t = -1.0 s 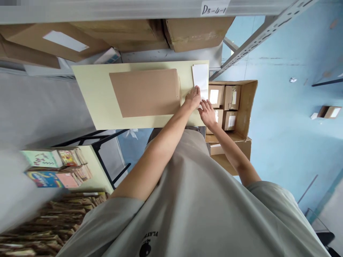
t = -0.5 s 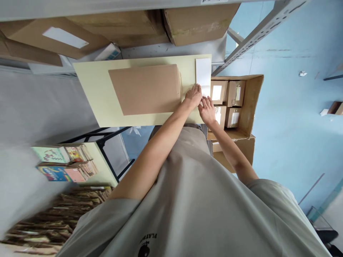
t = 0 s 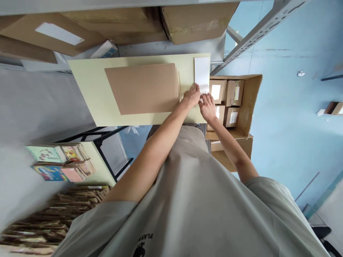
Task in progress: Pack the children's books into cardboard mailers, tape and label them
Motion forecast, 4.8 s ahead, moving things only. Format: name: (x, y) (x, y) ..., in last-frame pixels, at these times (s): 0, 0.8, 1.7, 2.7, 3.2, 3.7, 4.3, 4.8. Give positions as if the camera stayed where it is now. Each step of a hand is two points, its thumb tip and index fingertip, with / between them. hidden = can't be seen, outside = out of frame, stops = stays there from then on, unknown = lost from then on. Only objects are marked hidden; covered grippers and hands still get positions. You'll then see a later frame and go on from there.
white shipping label: (204, 92) (206, 101) (123, 114) (75, 115) (85, 117) (89, 124) (89, 108) (116, 108)
left hand: (199, 100)/(200, 83) (199, 87)/(204, 81) (109, 116)/(112, 119) (79, 119)/(85, 119) (63, 99)/(63, 103) (43, 89)/(35, 86) (99, 128)/(97, 121) (91, 110)/(106, 111)
right hand: (200, 103)/(195, 103) (212, 96)/(213, 92) (120, 100)/(126, 91) (65, 119)/(82, 121) (93, 124)/(100, 126) (91, 127)/(100, 127) (84, 122)/(108, 121) (123, 110)/(138, 110)

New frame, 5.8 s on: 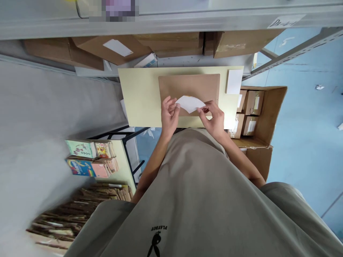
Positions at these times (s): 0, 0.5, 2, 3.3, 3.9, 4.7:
white shipping label: (190, 104) (186, 110) (186, 98) stops
left hand: (181, 102)/(175, 98) (179, 104)/(176, 107) (178, 95)/(178, 101) stops
right hand: (197, 108)/(199, 113) (190, 110)/(194, 108) (192, 91)/(194, 98) (191, 92)/(194, 99) (191, 92)/(194, 99) (193, 94)/(193, 99)

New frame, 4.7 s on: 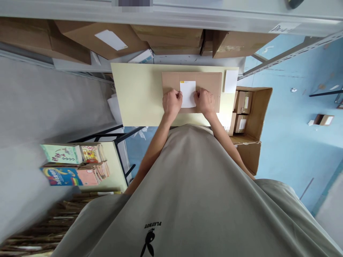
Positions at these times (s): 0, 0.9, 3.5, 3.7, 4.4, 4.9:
brown cardboard mailer box: (191, 91) (191, 91) (189, 100) (187, 101) (205, 119) (250, 121)
left hand: (182, 91)/(182, 96) (184, 105)/(184, 92) unknown
right hand: (194, 92)/(195, 96) (192, 116)/(187, 103) (217, 97)/(215, 98) (211, 105)/(210, 103) (238, 135)/(232, 131) (266, 140)/(257, 137)

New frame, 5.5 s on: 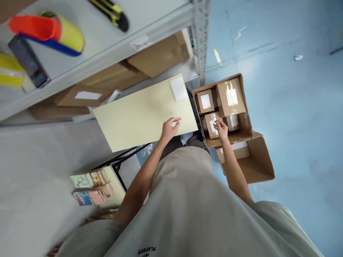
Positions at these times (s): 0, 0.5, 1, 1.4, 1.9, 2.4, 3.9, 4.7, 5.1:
pale green book: (81, 181) (81, 181) (81, 181) (81, 181) (81, 181) (81, 182) (86, 148) (84, 134) (70, 133)
left hand: (178, 122)/(181, 120) (136, 153)/(137, 153) (96, 195)/(100, 193) (83, 206)/(90, 201) (82, 200)/(88, 197) (78, 198)/(81, 194) (69, 162)/(84, 153) (61, 148)/(75, 142) (74, 150)/(69, 146)
right hand: (216, 120)/(215, 121) (156, 126)/(164, 122) (88, 183)/(99, 172) (69, 197)/(85, 184) (74, 192)/(83, 185) (87, 178)/(87, 170) (72, 156)/(92, 143) (76, 137)/(93, 127) (53, 154)/(73, 134)

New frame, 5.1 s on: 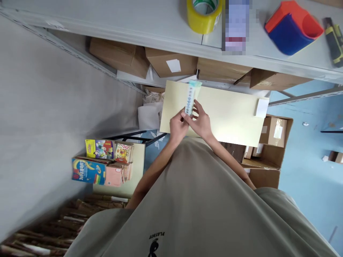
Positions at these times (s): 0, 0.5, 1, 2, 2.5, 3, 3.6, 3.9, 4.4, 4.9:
pale green book: (192, 99) (189, 109) (188, 109) (189, 109) (183, 106) (192, 109) (183, 107) (188, 103) (188, 107) (188, 114)
left hand: (195, 117)/(191, 111) (172, 109)/(166, 106) (178, 110)/(180, 111) (179, 113)/(180, 114) (185, 111)/(183, 111) (177, 109)/(181, 106) (182, 110)/(179, 107) (193, 118)/(188, 106) (179, 114)/(175, 109) (177, 112)/(171, 110)
right hand: (182, 111)/(191, 100) (194, 107)/(191, 107) (195, 107)/(193, 105) (195, 107)/(192, 109) (190, 109)/(192, 102) (196, 108)/(194, 109) (194, 106)/(197, 99) (186, 106)/(187, 106) (195, 113)/(191, 108) (193, 119)/(191, 106)

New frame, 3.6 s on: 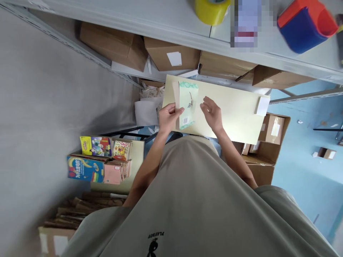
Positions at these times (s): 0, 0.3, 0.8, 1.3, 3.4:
pale green book: (186, 105) (192, 100) (192, 105) (192, 113) (169, 90)
left hand: (186, 107)/(181, 104) (197, 117)/(191, 104) (183, 112)/(177, 106) (181, 110)/(175, 108) (163, 111)/(163, 109)
right hand: (198, 104)/(200, 96) (190, 105)/(190, 103) (200, 112)/(195, 106) (198, 118)/(196, 104) (178, 105)/(182, 104)

